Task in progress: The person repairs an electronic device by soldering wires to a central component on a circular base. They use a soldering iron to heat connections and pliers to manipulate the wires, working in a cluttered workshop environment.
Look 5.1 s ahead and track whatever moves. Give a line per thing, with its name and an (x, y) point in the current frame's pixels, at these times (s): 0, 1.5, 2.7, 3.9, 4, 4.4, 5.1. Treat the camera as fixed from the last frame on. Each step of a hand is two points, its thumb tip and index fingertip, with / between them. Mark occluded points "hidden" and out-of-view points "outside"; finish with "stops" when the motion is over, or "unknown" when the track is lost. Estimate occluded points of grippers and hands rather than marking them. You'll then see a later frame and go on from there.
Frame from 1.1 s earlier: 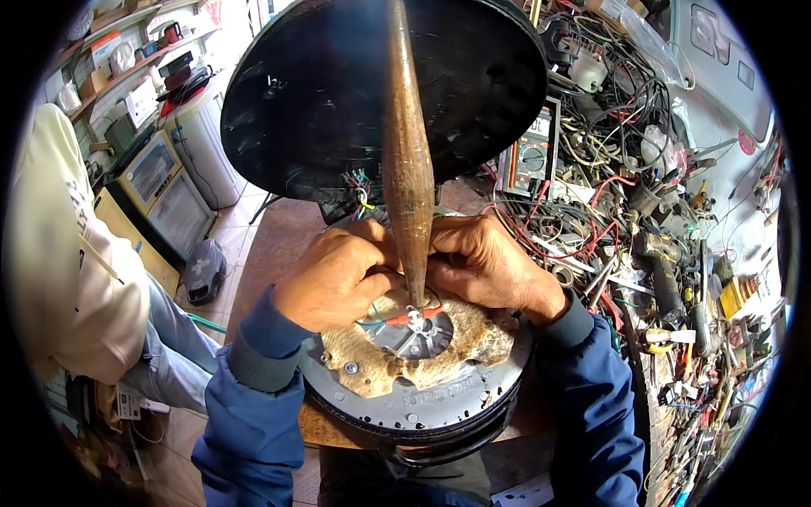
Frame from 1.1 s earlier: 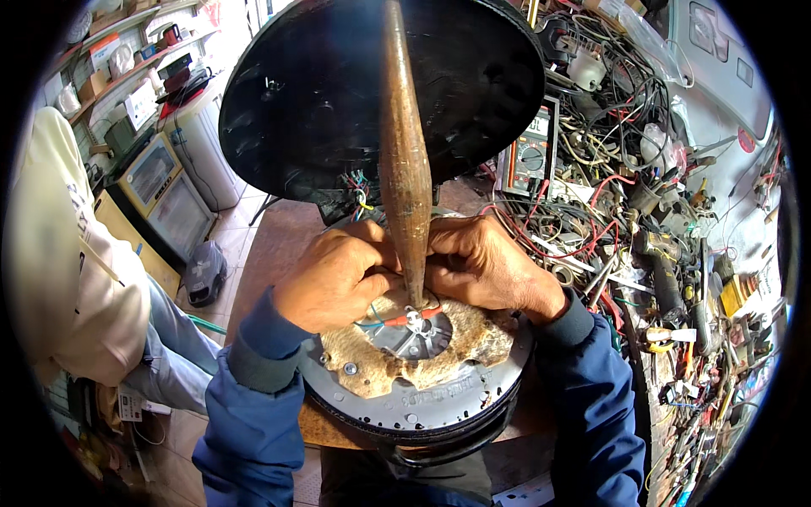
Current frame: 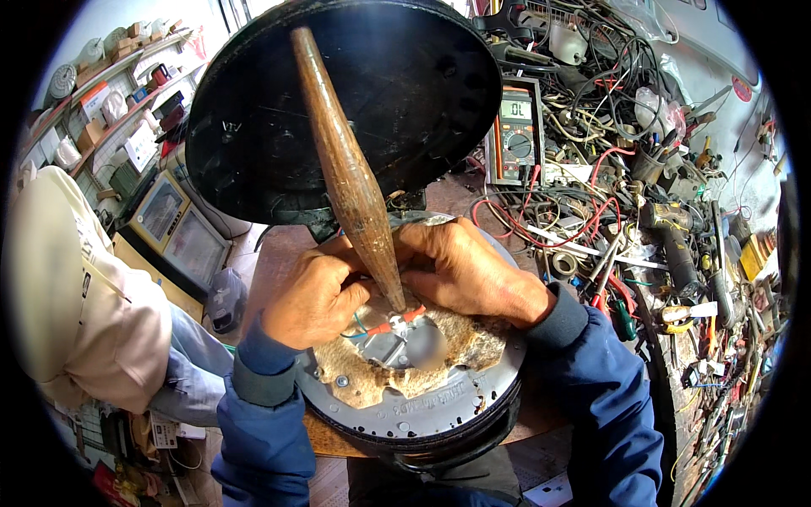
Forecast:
thermostat with orange sleeves and blue and black wires: (395, 322) (376, 319) (392, 318) (401, 320) stops
left hand: (368, 287)/(381, 273) (362, 281)/(360, 267) (366, 282)/(378, 267) (323, 263)/(324, 259) (340, 281)/(340, 276) (357, 322)/(357, 308) (362, 283)/(371, 265)
right hand: (409, 280)/(387, 263) (401, 271)/(381, 260) (408, 274)/(388, 257) (413, 254)/(405, 224) (391, 261)/(387, 226) (402, 275)/(398, 253) (379, 290)/(379, 266)

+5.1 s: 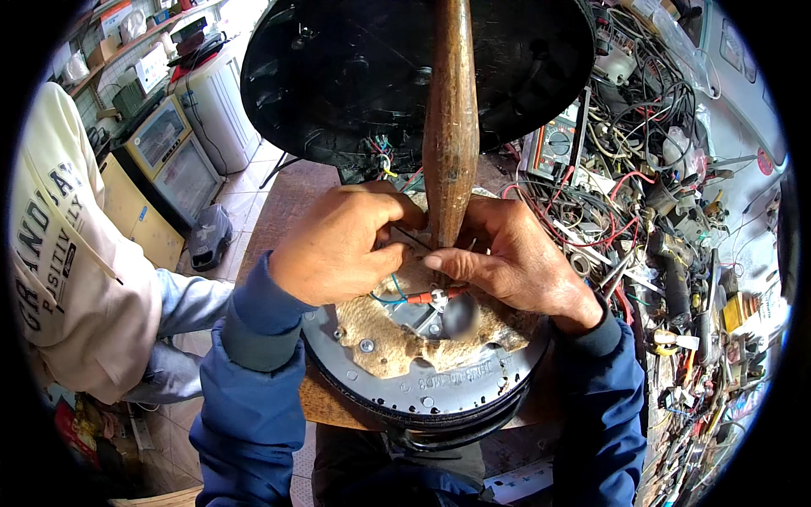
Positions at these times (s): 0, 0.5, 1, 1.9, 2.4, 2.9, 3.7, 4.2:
tapered wooden stick: (452, 129) (454, 110) (455, 97) (447, 113) (441, 124) stops
left hand: (403, 250)/(412, 232) (404, 264)/(421, 247) (408, 262)/(414, 247) (410, 267)/(408, 254) (407, 264)/(408, 253) (410, 303)/(423, 276) (410, 268)/(411, 258) (415, 271)/(402, 265)
right hand: (430, 263)/(427, 236) (439, 228)/(439, 217) (445, 203)/(450, 201) (432, 237)/(430, 223) (453, 292)/(453, 275) (460, 290)/(454, 278) (466, 305)/(455, 293) (462, 303)/(452, 291)

